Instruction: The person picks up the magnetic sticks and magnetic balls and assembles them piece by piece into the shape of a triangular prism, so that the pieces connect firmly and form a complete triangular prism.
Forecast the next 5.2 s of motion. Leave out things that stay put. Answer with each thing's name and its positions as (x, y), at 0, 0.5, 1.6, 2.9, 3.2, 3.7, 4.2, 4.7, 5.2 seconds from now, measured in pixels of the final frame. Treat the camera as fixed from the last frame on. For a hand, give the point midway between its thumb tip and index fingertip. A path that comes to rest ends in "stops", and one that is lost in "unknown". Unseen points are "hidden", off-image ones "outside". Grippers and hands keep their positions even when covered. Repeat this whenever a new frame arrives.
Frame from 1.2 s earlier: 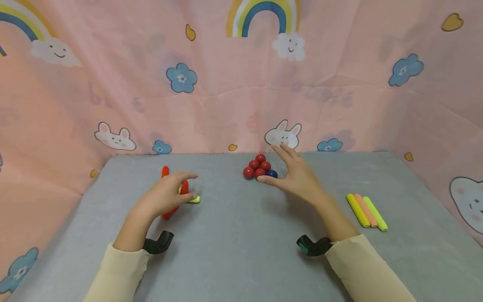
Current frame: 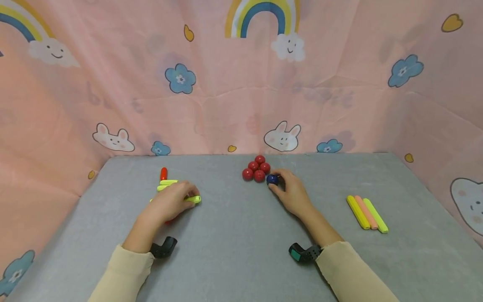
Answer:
blue magnetic ball: (272, 180) (273, 178) (275, 179) (280, 184) (288, 177) (292, 174) (293, 176) (292, 178) (292, 179)
short yellow magnetic stick: (193, 200) (220, 187) (260, 186) (263, 185) (272, 174) (277, 170) stops
left hand: (204, 201) (230, 189) (270, 187) (268, 188) (269, 188) (262, 180) (266, 175) (269, 177) (267, 174)
right hand: (277, 179) (277, 177) (279, 178) (276, 184) (285, 175) (290, 171) stops

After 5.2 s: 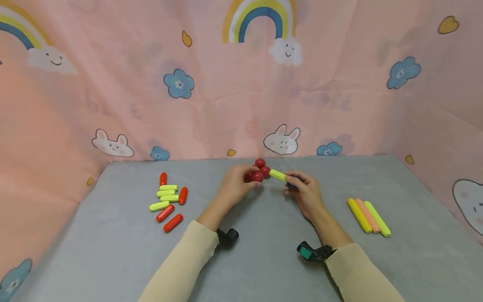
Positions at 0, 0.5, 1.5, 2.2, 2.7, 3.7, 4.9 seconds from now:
blue magnetic ball: (292, 183) (288, 183) (284, 193) (285, 199) (286, 204) (277, 200) (277, 205)
short yellow magnetic stick: (278, 175) (272, 181) (268, 190) (275, 198) (280, 193) (277, 189) (275, 195)
red magnetic ball: (258, 176) (253, 181) (257, 184) (263, 185) (271, 176) (277, 172) (272, 178)
short red magnetic stick: (183, 195) (183, 195) (183, 195) (183, 195) (183, 199) (232, 179) (258, 187)
left hand: (267, 177) (261, 181) (265, 184) (253, 179) (194, 184) (243, 177) (267, 187)
right hand: (292, 175) (285, 180) (274, 190) (271, 184) (277, 177) (281, 172) (271, 180)

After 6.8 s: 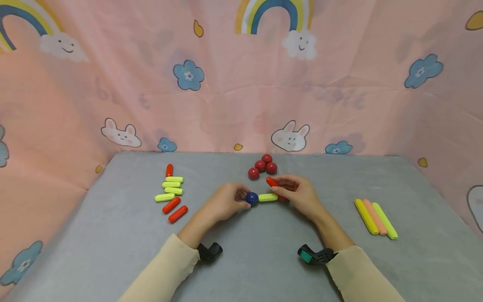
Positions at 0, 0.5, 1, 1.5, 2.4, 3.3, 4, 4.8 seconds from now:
short red magnetic stick: (273, 184) (276, 184) (277, 184) (277, 184) (283, 190) (285, 190) (285, 185) (285, 186)
red magnetic ball: (254, 174) (254, 174) (258, 171) (260, 169) (276, 173) (278, 173) stops
short red magnetic stick: (178, 214) (178, 214) (178, 214) (178, 214) (178, 214) (178, 214) (185, 209) (264, 178)
left hand: (257, 200) (256, 171) (264, 171) (267, 170) (281, 174) (204, 193) (195, 210) (272, 179)
right hand: (278, 185) (281, 185) (282, 185) (282, 185) (285, 177) (287, 175) stops

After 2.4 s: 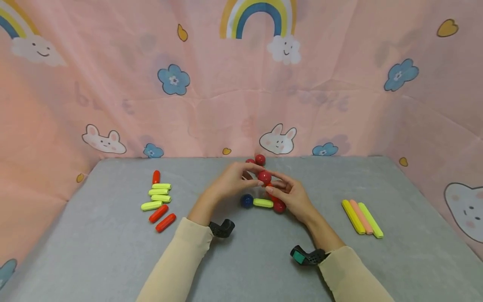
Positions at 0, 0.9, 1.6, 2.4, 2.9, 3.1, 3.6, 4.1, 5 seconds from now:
blue magnetic ball: (247, 201) (247, 201) (247, 201) (247, 201) (247, 201) (247, 201) (247, 201) (245, 204) (236, 210)
short yellow magnetic stick: (263, 203) (263, 203) (263, 203) (263, 203) (263, 203) (263, 203) (263, 203) (261, 201) (253, 209)
red magnetic ball: (279, 206) (279, 206) (279, 206) (279, 206) (279, 206) (279, 206) (279, 206) (276, 202) (269, 211)
short red magnetic stick: (272, 193) (274, 193) (274, 188) (274, 189) (274, 189) (273, 189) (272, 188) (269, 186) (262, 196)
red magnetic ball: (264, 177) (266, 177) (269, 173) (268, 174) (267, 174) (267, 174) (264, 175) (261, 174) (256, 185)
short red magnetic stick: (165, 222) (165, 222) (173, 217) (252, 182) (254, 186) (254, 186) (254, 186) (254, 186) (248, 196)
left hand: (270, 178) (192, 200) (183, 217) (261, 183) (262, 187) (262, 188) (262, 188) (261, 187) (252, 197)
right hand: (274, 180) (276, 178) (277, 174) (276, 175) (275, 176) (275, 176) (273, 177) (271, 179) (268, 190)

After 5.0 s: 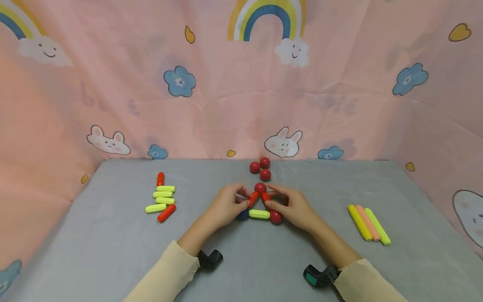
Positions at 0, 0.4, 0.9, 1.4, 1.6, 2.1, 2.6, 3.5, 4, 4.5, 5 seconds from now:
blue magnetic ball: (242, 215) (241, 215) (241, 215) (241, 215) (241, 215) (240, 211) (239, 213) (239, 213) (240, 212) (237, 198) (235, 196)
short yellow magnetic stick: (260, 214) (258, 217) (258, 217) (258, 216) (259, 217) (256, 214) (257, 215) (257, 215) (256, 214) (247, 208) (240, 207)
red magnetic ball: (276, 217) (275, 218) (275, 217) (275, 219) (275, 218) (274, 218) (273, 218) (273, 218) (273, 218) (260, 220) (248, 222)
short red magnetic stick: (267, 200) (266, 205) (266, 204) (265, 204) (265, 204) (266, 202) (265, 203) (265, 203) (266, 203) (263, 205) (257, 209)
short red magnetic stick: (167, 213) (167, 213) (167, 213) (167, 213) (167, 213) (167, 213) (189, 207) (228, 198) (238, 198) (235, 187) (234, 183)
left hand: (257, 200) (257, 213) (256, 213) (256, 214) (256, 214) (253, 212) (190, 199) (239, 199) (250, 200) (246, 189) (243, 184)
right hand: (273, 194) (273, 211) (273, 210) (277, 194) (276, 178) (275, 174) (277, 176) (265, 189) (266, 187) (271, 188) (275, 180)

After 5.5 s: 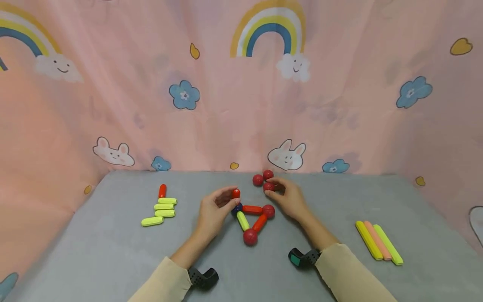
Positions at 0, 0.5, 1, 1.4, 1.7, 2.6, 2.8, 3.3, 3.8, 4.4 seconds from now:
red magnetic ball: (269, 187) (248, 179) (238, 186) stops
short yellow magnetic stick: (165, 213) (165, 213) (165, 213) (165, 213) (165, 213) (165, 212) (167, 212) (189, 196) (238, 209) (251, 225)
left hand: (246, 192) (246, 193) (246, 194) (245, 194) (246, 199) (173, 214) (176, 213) (197, 200) (247, 210) (260, 226)
right hand: (274, 186) (255, 179) (245, 186) (278, 175) (276, 179) stops

